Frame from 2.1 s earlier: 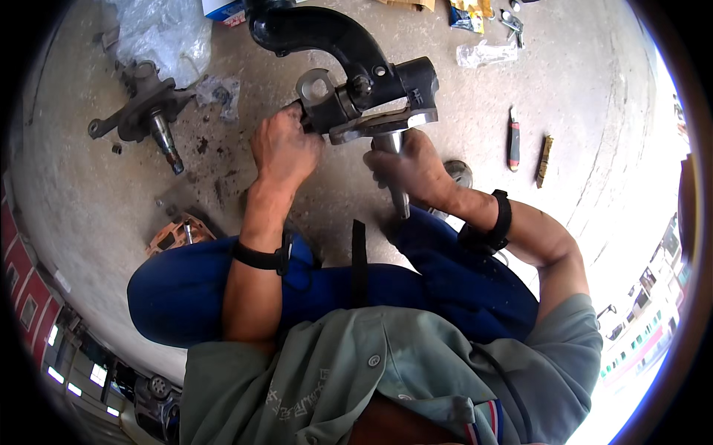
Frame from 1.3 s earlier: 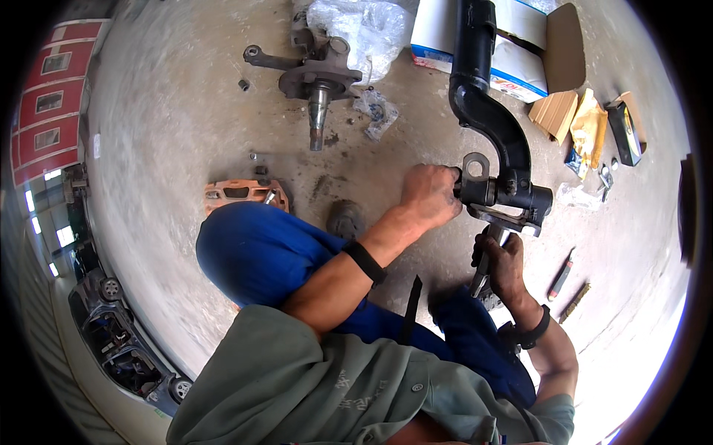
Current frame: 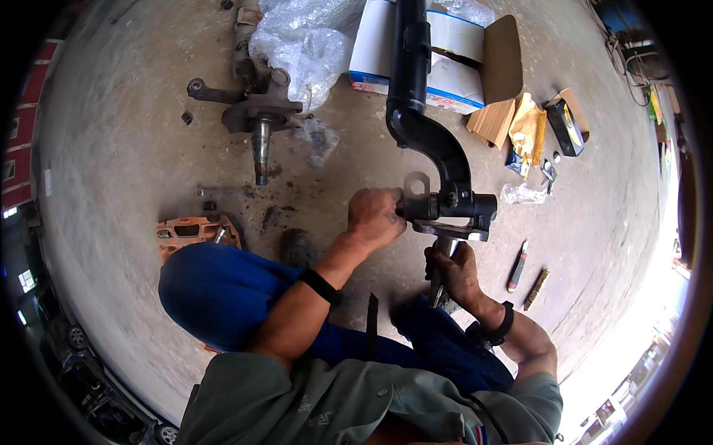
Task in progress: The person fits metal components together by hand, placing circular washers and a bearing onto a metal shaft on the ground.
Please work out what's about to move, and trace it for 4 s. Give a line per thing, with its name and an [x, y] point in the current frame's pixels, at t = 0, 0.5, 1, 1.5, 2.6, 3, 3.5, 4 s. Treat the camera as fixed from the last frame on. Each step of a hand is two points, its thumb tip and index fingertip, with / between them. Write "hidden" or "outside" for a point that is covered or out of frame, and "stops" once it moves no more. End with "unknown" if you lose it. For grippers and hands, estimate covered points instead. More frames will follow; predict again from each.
steel steering knuckle with spindle: [448, 229] [448, 231] [444, 233] [431, 231] [450, 231] [458, 236] stops
left hand: [396, 218]/[396, 208] [393, 214]/[398, 204] [404, 205]/[402, 203] [395, 210]/[403, 198] [404, 214]/[402, 205] [419, 227]/[417, 220] [418, 228]/[415, 221] [415, 222]/[412, 215]
right hand: [430, 251]/[431, 256] [427, 254]/[435, 255] [418, 261]/[435, 256] [398, 274]/[425, 251] [421, 269]/[434, 260] [441, 270]/[440, 266] [442, 268]/[441, 264] [437, 261]/[439, 260]

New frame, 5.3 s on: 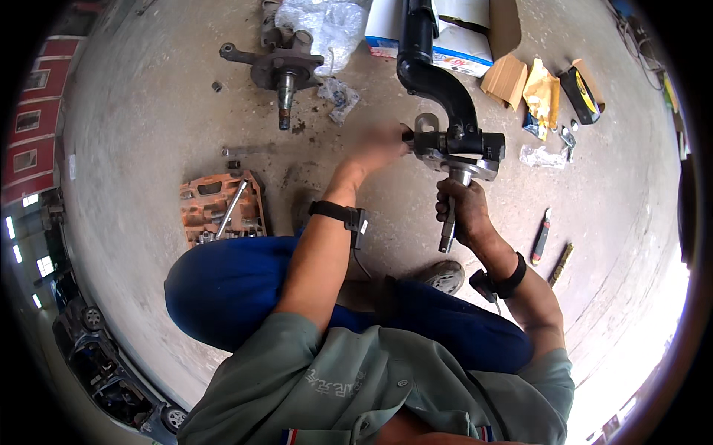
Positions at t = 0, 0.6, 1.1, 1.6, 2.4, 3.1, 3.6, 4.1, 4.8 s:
steel steering knuckle with spindle: [458, 162] [463, 165] [464, 165] [464, 167] [463, 175] [458, 180] [468, 213] [472, 212] [461, 216]
steel kingpin shaft: [407, 136] [400, 145] [402, 146] [400, 146] [400, 153] [396, 156] [420, 199] [428, 201] [422, 203]
left hand: [408, 150]/[408, 142] [387, 121]/[390, 144] [392, 119]/[389, 144] [391, 122]/[388, 143] [393, 130]/[391, 145] [391, 131]/[387, 149] [421, 185]/[418, 196] [424, 205]/[422, 196] [422, 211]/[415, 200]
right hand: [442, 184]/[444, 189] [445, 185]/[446, 191] [446, 186]/[448, 192] [445, 189]/[449, 192] [444, 196]/[447, 202] [436, 200]/[440, 206] [462, 233]/[462, 234] [466, 231]/[467, 231] [573, 164]/[573, 167]

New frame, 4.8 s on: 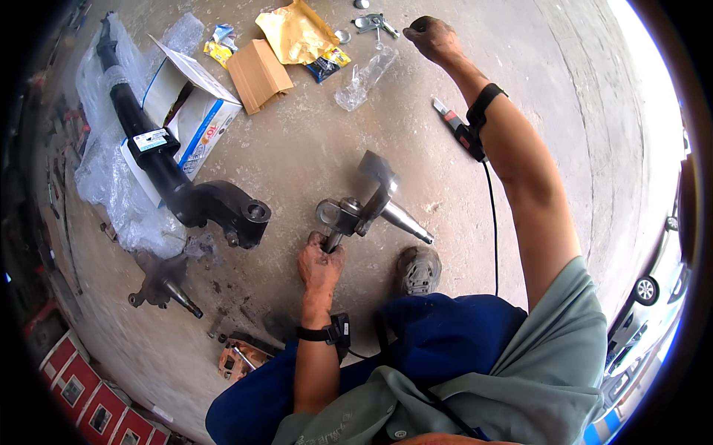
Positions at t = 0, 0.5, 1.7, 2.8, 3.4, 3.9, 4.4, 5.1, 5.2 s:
bunch of metal washers: [385, 29] [381, 32] [414, 121] [408, 108] stops
left hand: [339, 246]/[326, 245] [343, 253]/[329, 249] [345, 247]/[332, 240] [345, 246]/[332, 243] [350, 245]/[335, 241] [351, 245]/[337, 245] [350, 245]/[338, 243] [351, 240]/[340, 238] [350, 239]/[340, 237]
right hand: [404, 31]/[412, 30] [378, 21]/[389, 23] [417, 118]/[417, 112] [432, 105]/[429, 99] [426, 99]/[430, 103] [435, 107]/[435, 104] [435, 106]/[436, 108] [421, 111]/[421, 103] [424, 105]/[423, 97]

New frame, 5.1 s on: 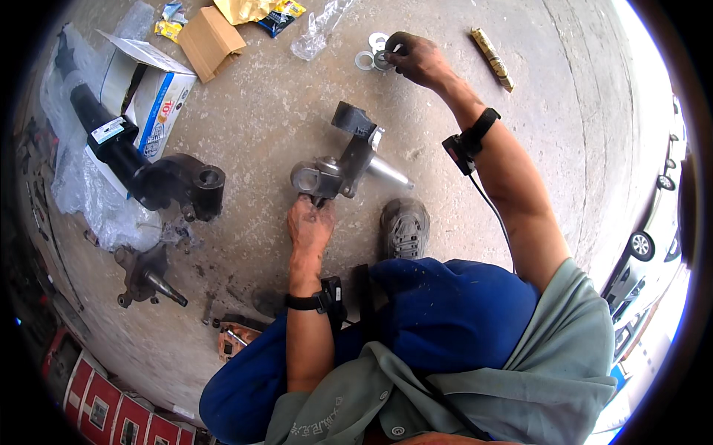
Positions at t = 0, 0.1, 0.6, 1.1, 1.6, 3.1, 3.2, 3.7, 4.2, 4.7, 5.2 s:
thin metal washer: hidden hidden [385, 45] [387, 44] [384, 49] [317, 128] [321, 140] [317, 138] [311, 131] [326, 134] [384, 54]
right hand: [390, 53]/[389, 46] [393, 47]/[390, 40] [387, 53]/[386, 35] [386, 53]/[400, 41] [383, 50]/[396, 40] [325, 119]/[306, 113] [324, 127]/[309, 124] [329, 133]/[314, 131] [321, 128]/[298, 120] [336, 132]/[326, 119] [380, 58]/[377, 44]

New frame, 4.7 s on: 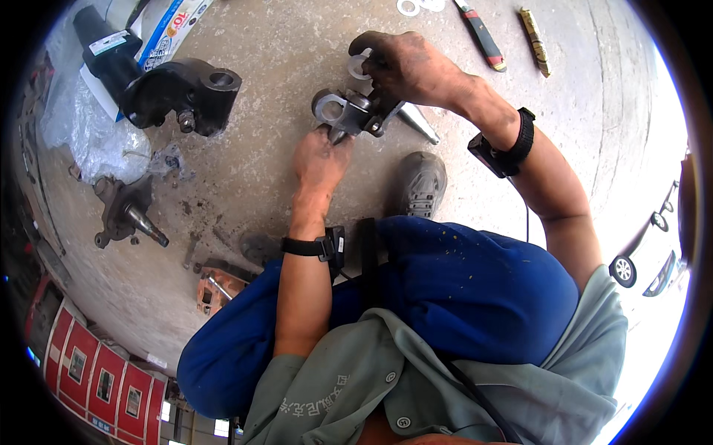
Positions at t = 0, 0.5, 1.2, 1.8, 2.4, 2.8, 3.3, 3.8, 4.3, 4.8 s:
thin metal washer: [360, 66] [429, 5] hidden hidden hidden hidden hidden hidden hidden hidden
thin metal washer: hidden hidden [409, 4] outside outside [370, 43] [353, 76] outside outside hidden
right hand: [373, 64]/[363, 50] [425, 8]/outside [405, 7]/outside outside outside [367, 31]/[352, 29] [366, 83]/[350, 69] [408, 5]/outside outside outside

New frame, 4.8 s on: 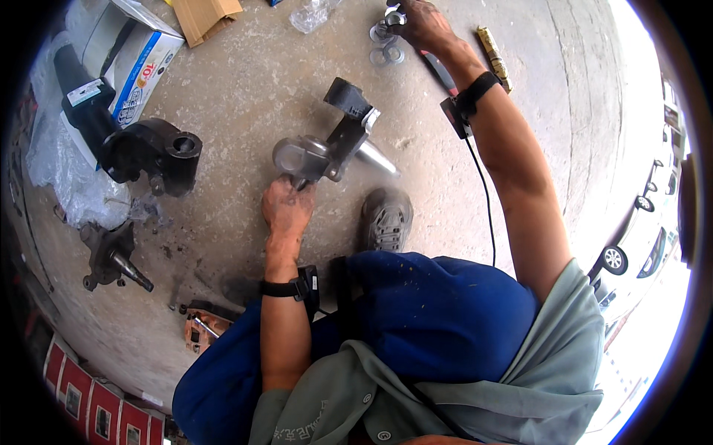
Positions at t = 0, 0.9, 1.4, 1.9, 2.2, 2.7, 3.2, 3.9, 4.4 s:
thin metal washer: hidden hidden [385, 32] [367, 40] [337, 56] [313, 112] [309, 129] [310, 136] [313, 131]
right hand: [385, 23]/[391, 9] [385, 34]/[380, 16] [381, 32]/[376, 25] [374, 37]/[366, 31] [344, 56]/[326, 51] [321, 106]/[295, 103] [318, 137]/[303, 125] [319, 143]/[308, 138] [327, 134]/[310, 124]

